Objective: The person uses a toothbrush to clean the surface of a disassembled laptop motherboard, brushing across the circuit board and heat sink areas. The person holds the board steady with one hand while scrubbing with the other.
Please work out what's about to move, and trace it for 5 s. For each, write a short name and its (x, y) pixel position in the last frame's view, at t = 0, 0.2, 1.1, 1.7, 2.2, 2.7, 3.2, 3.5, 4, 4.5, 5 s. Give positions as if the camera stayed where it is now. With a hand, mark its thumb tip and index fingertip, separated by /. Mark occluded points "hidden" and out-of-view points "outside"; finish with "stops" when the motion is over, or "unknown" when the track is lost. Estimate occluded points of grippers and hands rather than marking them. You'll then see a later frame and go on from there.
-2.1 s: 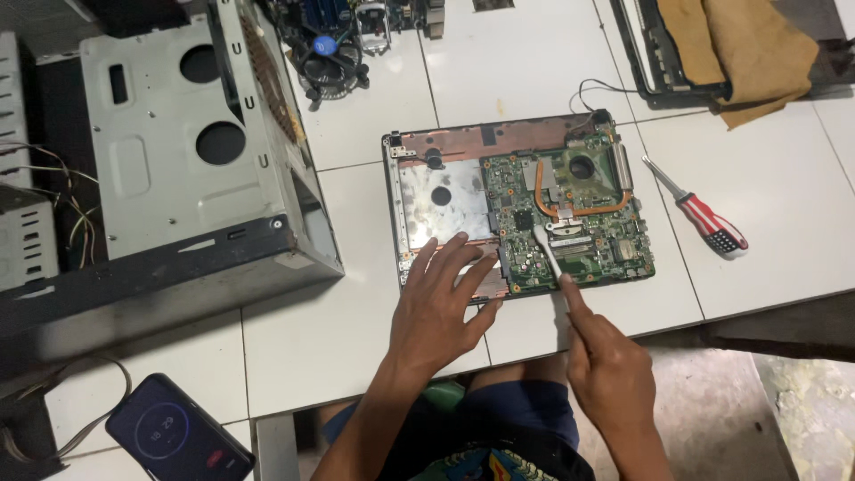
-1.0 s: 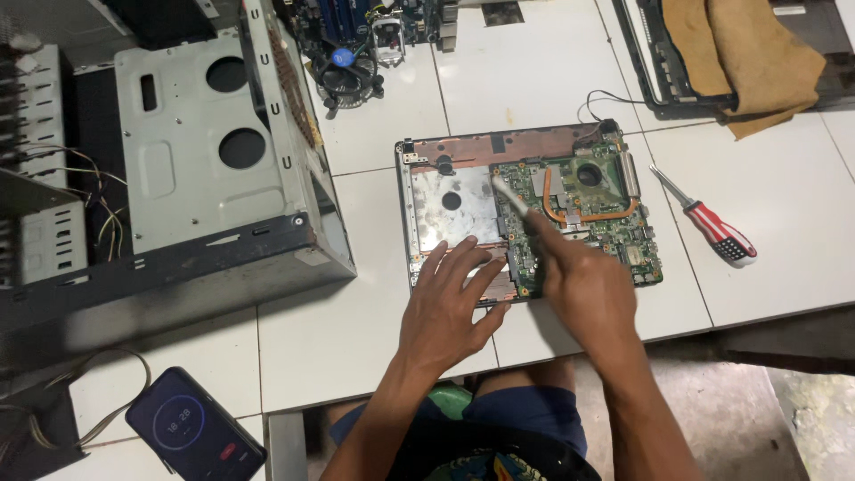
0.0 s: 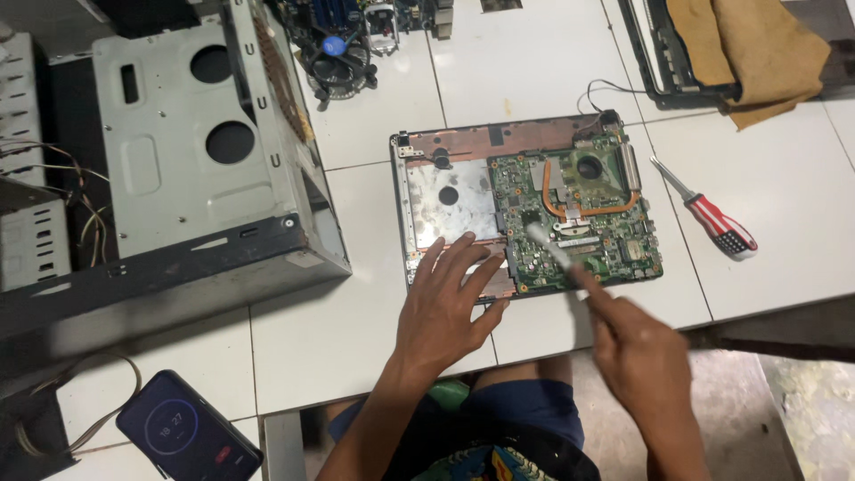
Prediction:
white and purple toothbrush: (564, 261) (567, 268) (599, 236) (607, 235) (608, 252) (625, 251) (621, 254) (596, 264) (585, 272) (571, 262) (613, 289)
right hand: (602, 319)/(578, 269) (602, 330)/(582, 277) (608, 238)/(633, 235) (625, 242)/(630, 232) (618, 253)/(631, 250) (638, 256)/(655, 254) (634, 259)/(649, 264) (607, 266)/(623, 271) (595, 276)/(610, 272) (584, 263)/(595, 261) (627, 298)/(638, 292)

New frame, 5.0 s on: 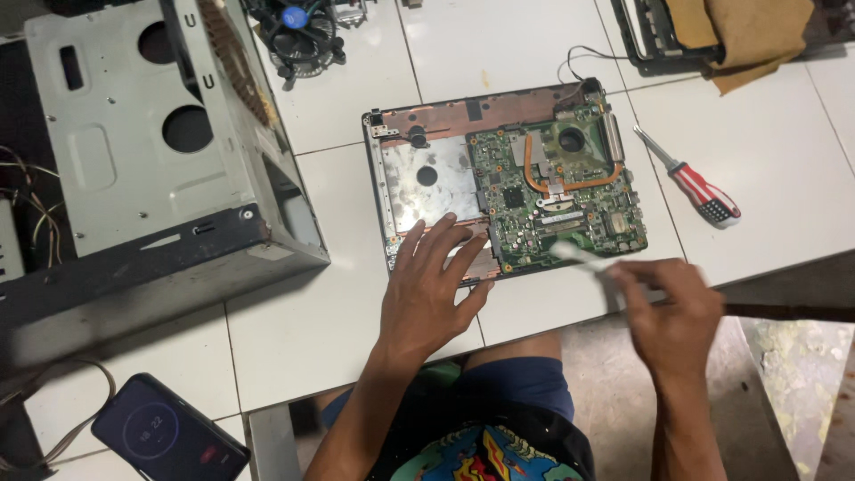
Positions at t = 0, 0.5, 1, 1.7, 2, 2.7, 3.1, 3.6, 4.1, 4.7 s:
white and purple toothbrush: (597, 265) (627, 239) (642, 255) (641, 216) (642, 237) (664, 206) (669, 196) (676, 166) (647, 231) (654, 253)
left hand: (489, 277)/(483, 240) (490, 277)/(485, 240) (491, 279)/(485, 242) (488, 279)/(482, 242) (469, 268)/(476, 241) (542, 264)/(509, 217) stops
right hand: (611, 273)/(622, 267) (645, 253)/(643, 245) (668, 292)/(658, 256) (682, 257)/(660, 223) (681, 266)/(660, 241) (707, 222)/(682, 201) (711, 209)/(689, 189) (726, 172)/(699, 157) (653, 285)/(657, 242) (669, 303)/(661, 264)

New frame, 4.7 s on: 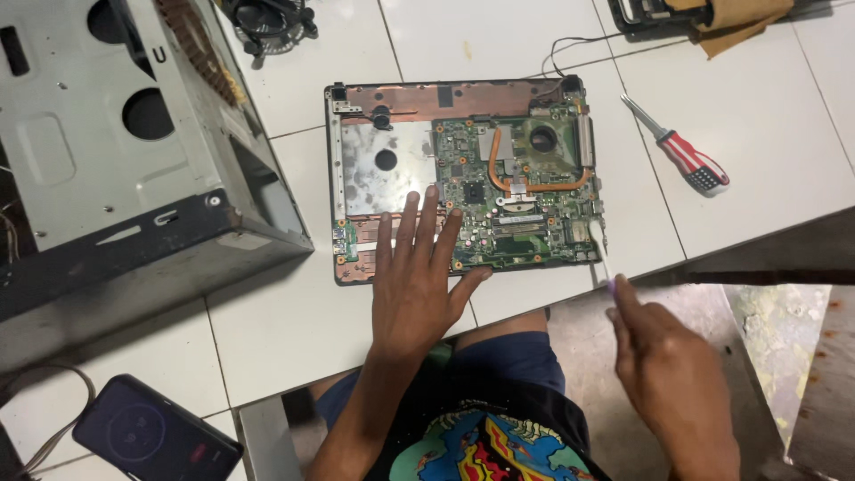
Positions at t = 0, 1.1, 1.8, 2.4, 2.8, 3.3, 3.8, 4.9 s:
white and purple toothbrush: (608, 269) (606, 291) (614, 277) (641, 264) (581, 281) (570, 265) (569, 257) (642, 261)
right hand: (614, 322)/(613, 280) (628, 319)/(624, 303) (650, 285)/(648, 276) (669, 277)/(665, 262) (600, 320)/(600, 297) (571, 316)/(571, 277) (566, 314)/(570, 268) (674, 280)/(656, 257)

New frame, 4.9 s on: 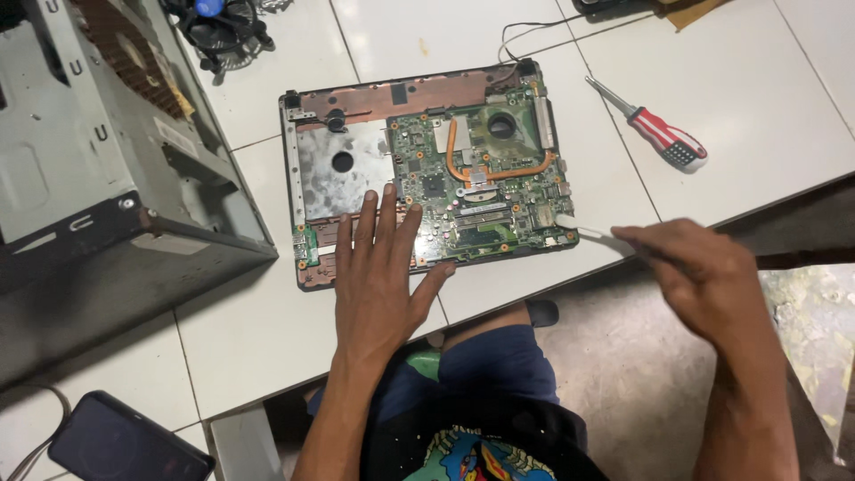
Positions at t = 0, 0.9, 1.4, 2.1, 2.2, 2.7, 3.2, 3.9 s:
white and purple toothbrush: (608, 239) (601, 201) (599, 181) (598, 160) (608, 157) (615, 257) (565, 276) (558, 275)
left hand: (453, 263)/(418, 208) (454, 262)/(419, 207) (454, 264)/(419, 209) (454, 263)/(419, 206) (453, 263)/(418, 206) (454, 261)/(418, 206) (447, 265)/(406, 208) (368, 286)/(311, 238)
right hand: (644, 256)/(620, 233) (658, 213)/(617, 195) (643, 188)/(606, 171) (648, 169)/(614, 152) (644, 163)/(624, 149) (630, 292)/(634, 255) (573, 313)/(576, 282) (582, 297)/(581, 274)

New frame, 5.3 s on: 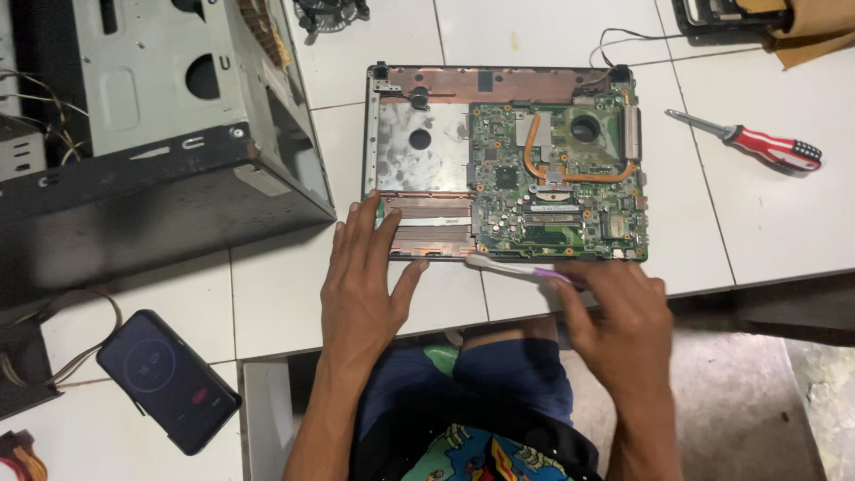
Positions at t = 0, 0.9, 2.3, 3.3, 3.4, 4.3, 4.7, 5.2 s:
white and purple toothbrush: (525, 270) (434, 270) (462, 251) (553, 325) (534, 322) (513, 315) (420, 283) (464, 294)
left hand: (424, 259)/(397, 213) (385, 261)/(350, 185) (343, 248)/(370, 189) (410, 243)/(401, 193) (421, 244)/(407, 201) (389, 256)/(399, 235) (388, 261)/(398, 227) (398, 265)/(400, 233)
right hand: (550, 285)/(557, 274) (460, 284)/(464, 275) (463, 278)/(481, 253) (575, 342)/(573, 330) (549, 340)/(552, 327) (529, 328)/(539, 333) (433, 294)/(447, 297) (481, 313)/(496, 312)

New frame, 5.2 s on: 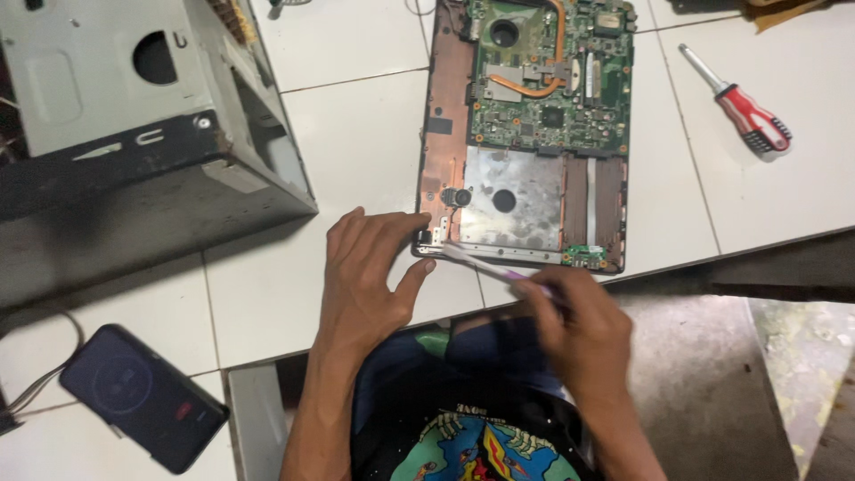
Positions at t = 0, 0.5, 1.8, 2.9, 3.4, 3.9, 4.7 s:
white and purple toothbrush: (497, 271) (639, 290) (626, 225) (473, 297) (598, 262) (520, 278) (506, 266)
laptop base with exposed motherboard: (526, 130) (532, 128) (539, 130) (495, 203) (502, 180) stops
left hand: (430, 257)/(427, 223) (432, 252)/(434, 235) (434, 256)/(435, 237) (406, 257)/(365, 211) (455, 232)/(430, 181) (492, 270)/(477, 219) (497, 279)/(479, 221)
right hand: (519, 287)/(533, 283) (658, 294)/(673, 295) (631, 234)/(643, 222) (502, 296)/(500, 277) (612, 316)/(611, 282) (539, 330)/(538, 294) (513, 333)/(513, 278)

